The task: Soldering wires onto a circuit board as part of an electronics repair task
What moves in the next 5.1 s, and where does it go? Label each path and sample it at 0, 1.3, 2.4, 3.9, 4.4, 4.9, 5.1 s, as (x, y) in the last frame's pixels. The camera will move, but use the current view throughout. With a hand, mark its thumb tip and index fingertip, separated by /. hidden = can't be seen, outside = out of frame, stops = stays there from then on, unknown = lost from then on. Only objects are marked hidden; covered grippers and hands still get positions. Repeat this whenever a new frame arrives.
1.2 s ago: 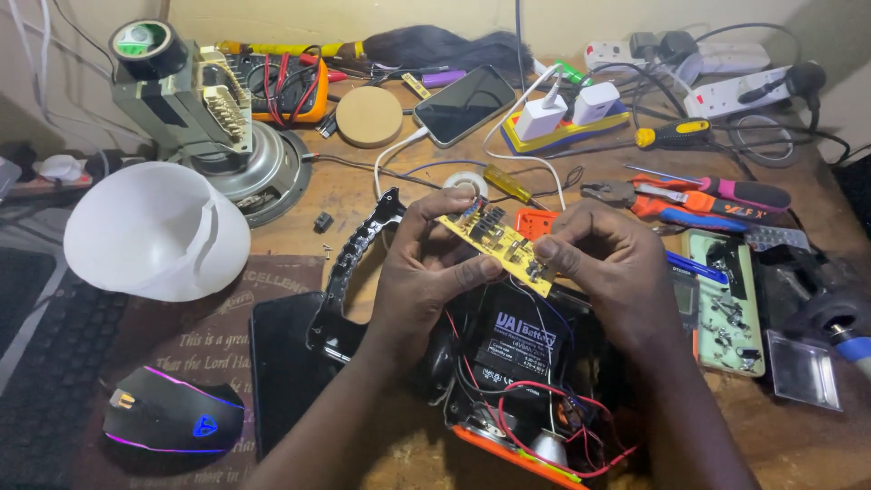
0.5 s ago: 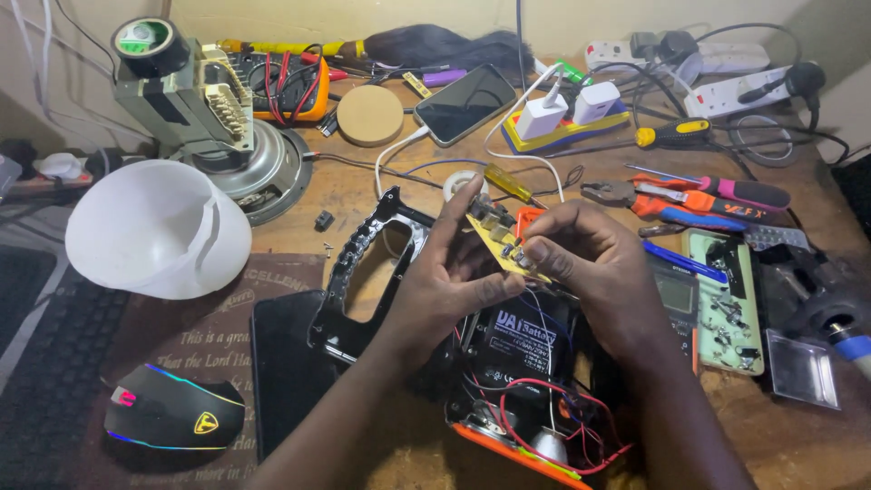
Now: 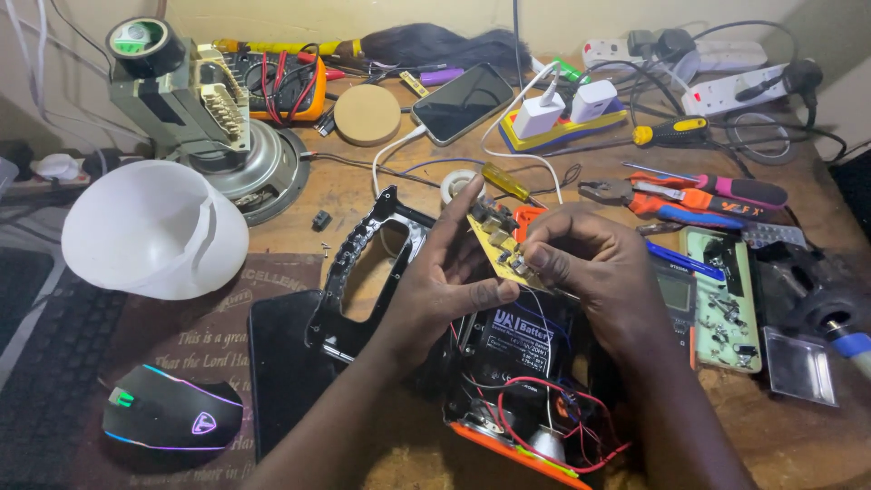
yellow and green circuit board: (502, 246) (511, 252) (505, 253) (525, 289) (526, 286) (521, 273) (521, 274)
left hand: (513, 291)/(478, 182) (506, 285)/(500, 204) (487, 272)/(495, 200) (519, 341)/(529, 238) (512, 345)/(528, 234) (481, 323)/(512, 230) (480, 324)/(512, 232)
right hand: (527, 251)/(532, 254) (521, 245)/(547, 281) (527, 240)/(524, 245) (557, 301)/(556, 315) (561, 310)/(560, 321) (573, 377)/(572, 343) (588, 367)/(583, 357)

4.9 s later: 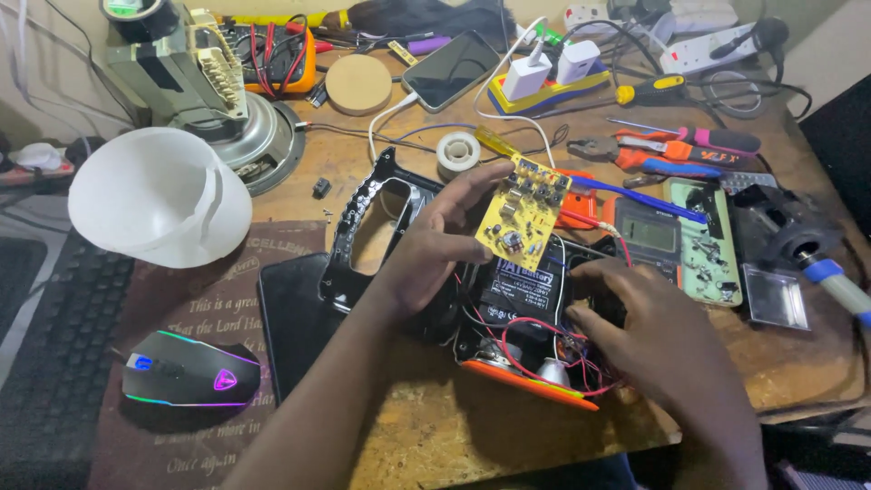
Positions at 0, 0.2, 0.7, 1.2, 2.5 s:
yellow and green circuit board: (523, 211) (523, 212) (528, 212) (525, 210) (514, 173)
red wire: (554, 347) (561, 344) (588, 340) (556, 344) (556, 344)
left hand: (488, 259)/(512, 173) (487, 261)/(512, 175) (490, 267)/(517, 174) (510, 273)/(526, 185) (481, 214)/(502, 176)
right hand: (574, 309)/(571, 281) (588, 298)/(582, 290) (632, 250)/(628, 240) (588, 259)/(592, 207) (574, 182)/(572, 151)

